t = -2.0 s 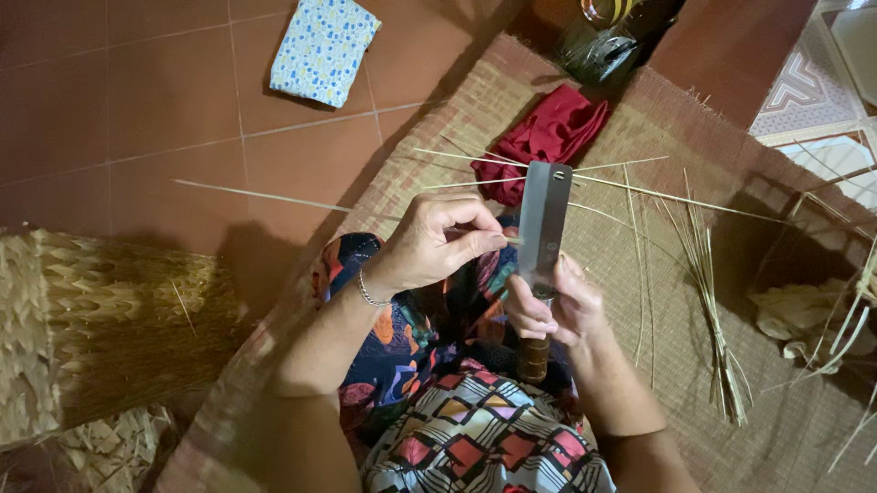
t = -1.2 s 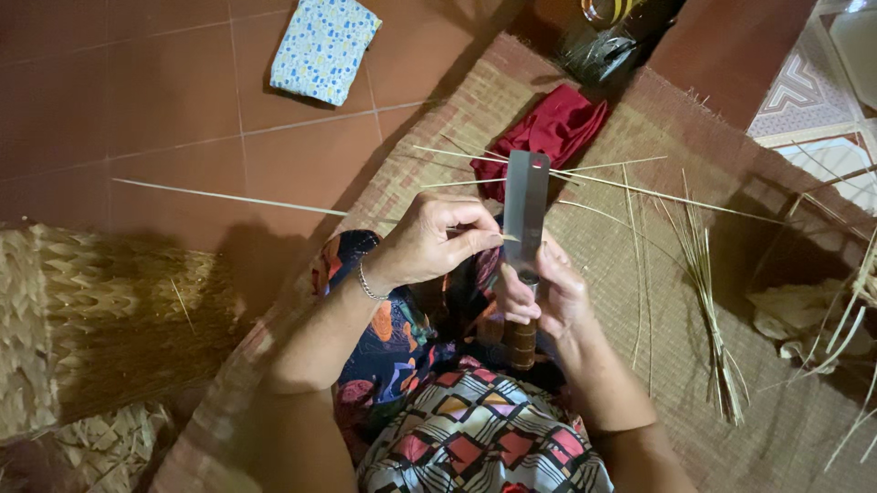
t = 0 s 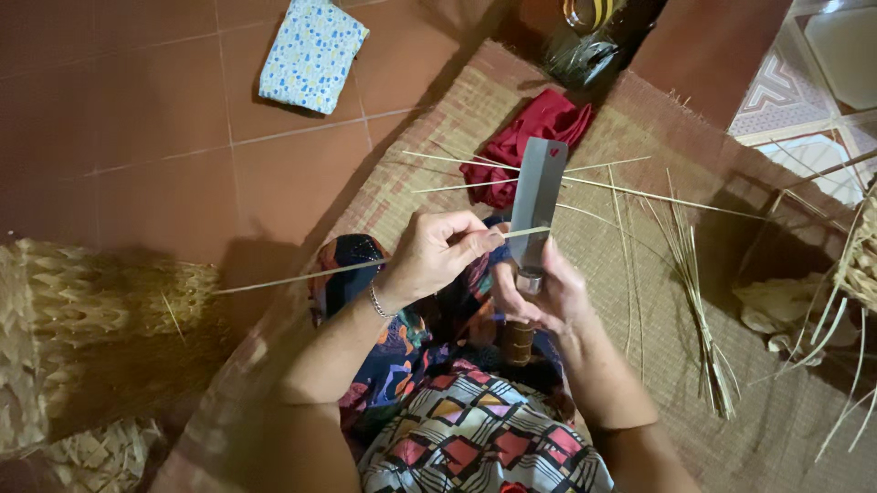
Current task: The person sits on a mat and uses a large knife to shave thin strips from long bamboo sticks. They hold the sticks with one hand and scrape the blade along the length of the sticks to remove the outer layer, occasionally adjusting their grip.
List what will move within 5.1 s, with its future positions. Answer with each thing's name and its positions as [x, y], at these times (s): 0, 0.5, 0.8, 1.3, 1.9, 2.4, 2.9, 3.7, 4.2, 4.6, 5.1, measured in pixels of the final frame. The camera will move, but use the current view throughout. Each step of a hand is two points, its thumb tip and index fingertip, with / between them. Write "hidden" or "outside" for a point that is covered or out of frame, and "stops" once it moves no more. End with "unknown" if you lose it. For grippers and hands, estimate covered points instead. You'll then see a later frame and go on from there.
large knife with wooden handle: [530, 233] [540, 224] [530, 225] [523, 219] [575, 197] [616, 178] [451, 285] [490, 219] [547, 202] [448, 246] [447, 242]
long bamboo strip: [381, 262] [379, 279] [378, 276] [368, 272] [412, 239] [417, 231] [457, 224] [451, 219] [466, 215] [503, 163] [498, 180]
split-off bamboo strip: hidden hidden hidden hidden [334, 216] [299, 170] [424, 139] [276, 142] [151, 197] [316, 125] [354, 124]
left hand: [496, 234]/[491, 239] [510, 227]/[495, 216] [542, 225]/[549, 199] [509, 219]/[506, 213] [216, 206]/[246, 210] [199, 187]/[216, 165] [413, 144]/[417, 123] [388, 201]/[398, 197] [146, 201]/[176, 188] [356, 146]/[383, 128] [477, 219]/[464, 197]
right hand: [558, 239]/[496, 230] [569, 227]/[521, 229] [557, 223]/[518, 217] [544, 214]/[516, 227] [595, 186]/[568, 198] [645, 172]/[593, 168] [448, 233]/[428, 250] [504, 201]/[481, 221] [562, 184]/[535, 195] [457, 217]/[434, 242] [454, 231]/[442, 245]

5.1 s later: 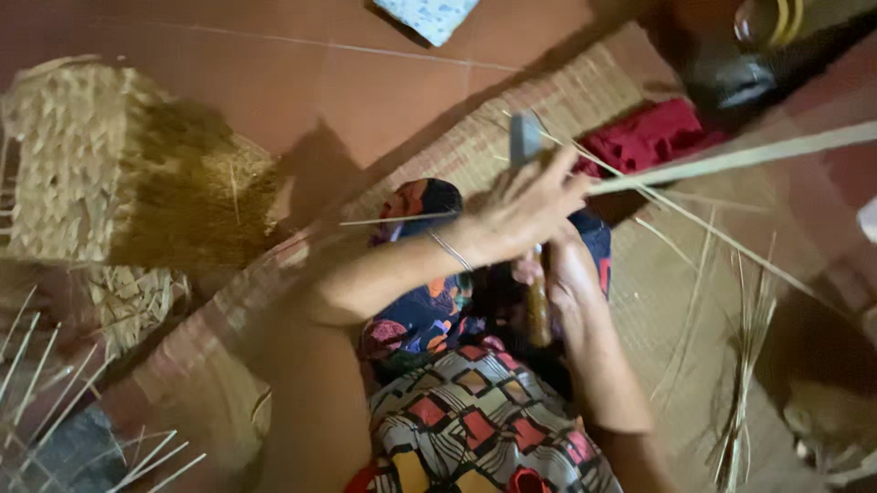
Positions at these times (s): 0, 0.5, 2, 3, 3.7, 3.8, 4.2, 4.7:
large knife with wooden handle: [530, 226] [562, 204] [504, 252] [573, 320] [535, 297] [533, 292] [544, 290] [673, 264]
long bamboo strip: [617, 183] [588, 184] [639, 182] hidden hidden [658, 204] [634, 223] [624, 219]
split-off bamboo strip: [523, 72] [530, 79] [529, 76] hidden hidden [648, 187] [585, 162] [667, 191]
left hand: [579, 216]/[576, 188] [536, 145]/[533, 140] [557, 133]/[572, 119] [505, 239]/[505, 223] [551, 193]/[545, 190] [559, 187]/[552, 187] [527, 174]/[525, 173] [502, 162]/[506, 159]
right hand: [543, 218]/[525, 227] [583, 194]/[545, 203] [521, 218]/[495, 236] [500, 226]/[483, 244] [530, 245]/[504, 254] [534, 252]/[507, 259] [560, 285]/[531, 279] [698, 269]/[667, 252]

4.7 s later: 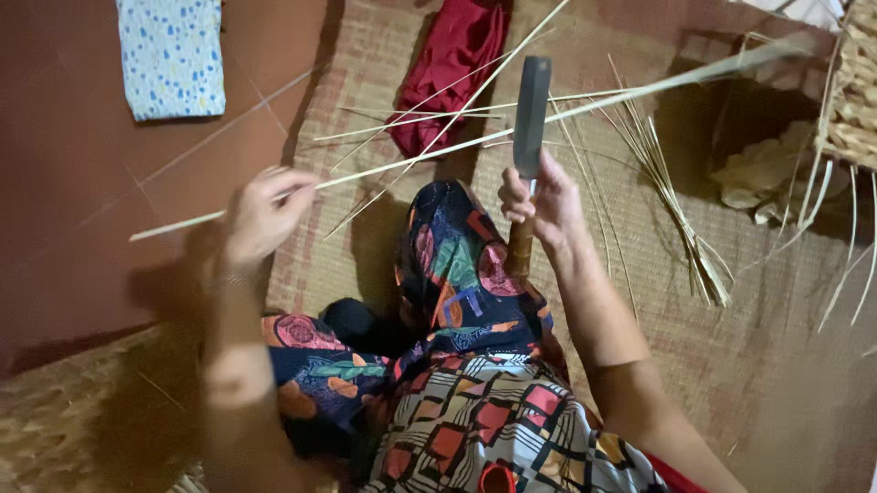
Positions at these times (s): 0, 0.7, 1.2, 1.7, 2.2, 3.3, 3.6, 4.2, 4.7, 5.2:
large knife with wooden handle: [526, 153] [417, 179] [494, 148] [437, 190] [423, 223] [434, 228] [437, 230] [430, 234] [431, 230] [426, 222]
long bamboo strip: [459, 145] [314, 216] [227, 231] [215, 246] [216, 264] [216, 261] [206, 262] [208, 272] [199, 283] [207, 291]
left hand: [311, 189]/[315, 181] [386, 198]/[381, 188] [350, 189]/[348, 186] [381, 203]/[380, 198] [382, 221]/[375, 218] [387, 234]/[387, 234] [391, 233]/[389, 232] [393, 234]/[395, 234] [398, 235]/[395, 237] [391, 230]/[386, 229]
right hand: [548, 142]/[515, 146] [434, 169]/[390, 183] [514, 159]/[470, 139] [461, 201]/[410, 175] [449, 227]/[396, 219] [462, 233]/[400, 225] [464, 232]/[402, 224] [457, 243]/[403, 236] [455, 240]/[413, 235] [451, 223]/[398, 228]

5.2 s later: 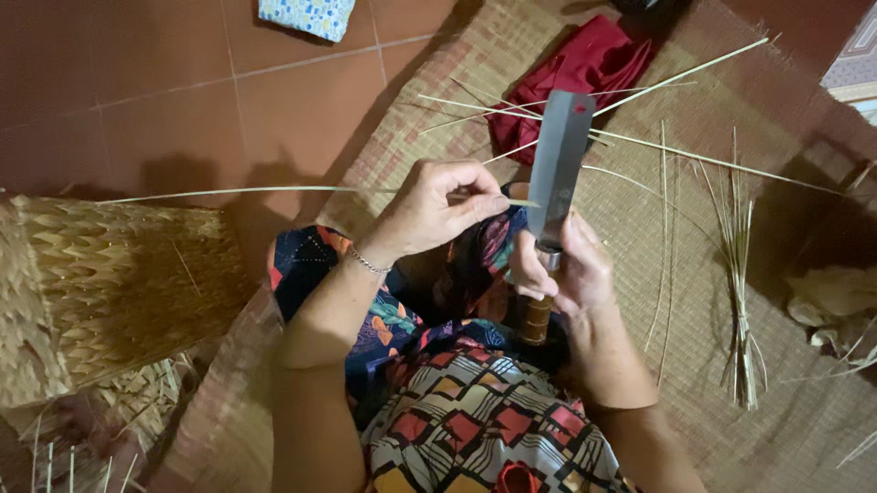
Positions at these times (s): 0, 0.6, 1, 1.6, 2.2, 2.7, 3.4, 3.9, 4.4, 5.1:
large knife with wooden handle: [551, 205] [544, 206] [546, 207] [538, 216] [532, 208] [548, 208] [554, 199] [528, 190] [543, 184] [549, 177]
long bamboo strip: [318, 189] [311, 182] [326, 189] [330, 187] [316, 198] [310, 191] [363, 202] [383, 186] [359, 205] [320, 202]
left hand: [503, 202]/[496, 199] [507, 205]/[504, 208] [505, 201]/[503, 206] [504, 206]/[502, 208] [507, 202]/[502, 203] [505, 202]/[496, 203] [518, 190]/[508, 186] [530, 182]/[491, 189] [497, 187]/[493, 194] [465, 175]/[464, 169]
right hand: [578, 215]/[519, 201] [570, 212]/[522, 205] [572, 213]/[514, 205] [567, 226]/[519, 220] [561, 215]/[522, 209] [573, 214]/[518, 197] [581, 205]/[535, 193] [556, 192]/[524, 193] [572, 189]/[532, 186] [585, 199]/[518, 167]

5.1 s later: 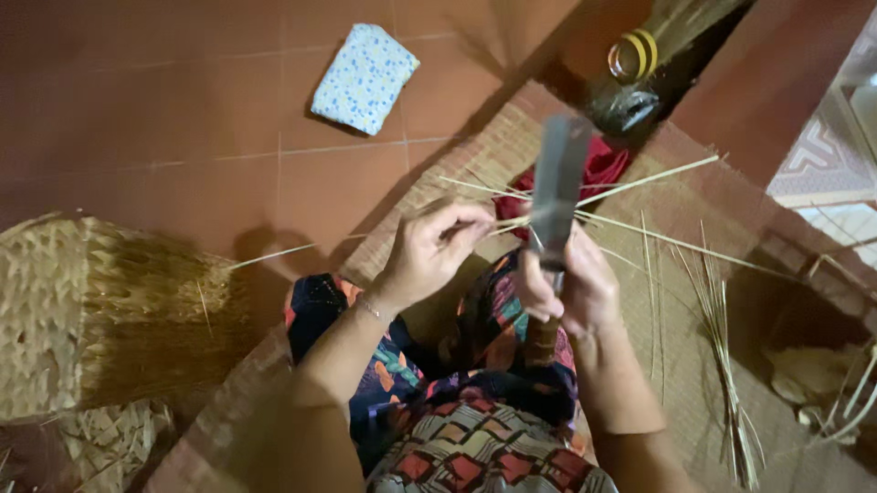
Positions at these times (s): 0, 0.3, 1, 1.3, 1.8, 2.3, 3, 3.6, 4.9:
large knife with wooden handle: [552, 226] [513, 301] [528, 419] [617, 252] [547, 160] [533, 135] [418, 222] [430, 188] [472, 189]
long bamboo strip: [377, 234] [371, 273] [361, 328] [470, 342] [441, 266] [418, 229] [399, 223] [406, 208] [398, 211]
left hand: [487, 227]/[487, 222] [446, 303]/[449, 302] [468, 424]/[467, 409] [456, 341]/[450, 323] [421, 265]/[417, 258] [401, 232]/[402, 228] [385, 226]/[383, 222] [370, 215]/[371, 212] [380, 223]/[380, 221]
right hand: [579, 240]/[529, 220] [546, 306]/[482, 311] [575, 423]/[533, 475] [626, 291]/[555, 293] [576, 161]/[530, 160] [556, 129]/[525, 133] [438, 227]/[420, 228] [452, 185]/[417, 192] [478, 167]/[471, 180]

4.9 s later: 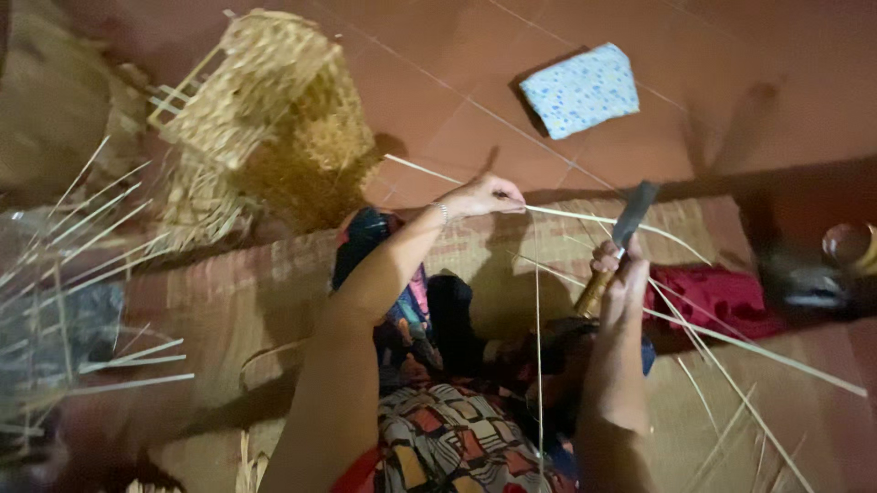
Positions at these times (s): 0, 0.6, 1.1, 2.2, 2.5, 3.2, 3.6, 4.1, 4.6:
large knife with wooden handle: [618, 240] [604, 232] [508, 390] [707, 296] [688, 271] [719, 299] [606, 277] [616, 276] [608, 261]
long bamboo strip: [541, 210] [589, 215] [581, 395] [574, 292] [553, 260] [578, 267] [616, 295] [583, 269] [557, 254]
left hand: [522, 207]/[521, 205] [577, 212]/[575, 207] [534, 382]/[523, 377] [545, 255]/[539, 244] [549, 250]/[550, 244] [556, 259]/[557, 257] [562, 274]/[559, 270] [560, 264]/[561, 260] [540, 257]/[545, 253]
right hand: [640, 227]/[624, 232] [626, 240]/[595, 235] [576, 410]/[540, 421] [723, 319]/[682, 286] [708, 285]/[678, 270] [722, 315]/[677, 313] [627, 304]/[595, 293] [634, 281]/[599, 262] [623, 258]/[594, 246]

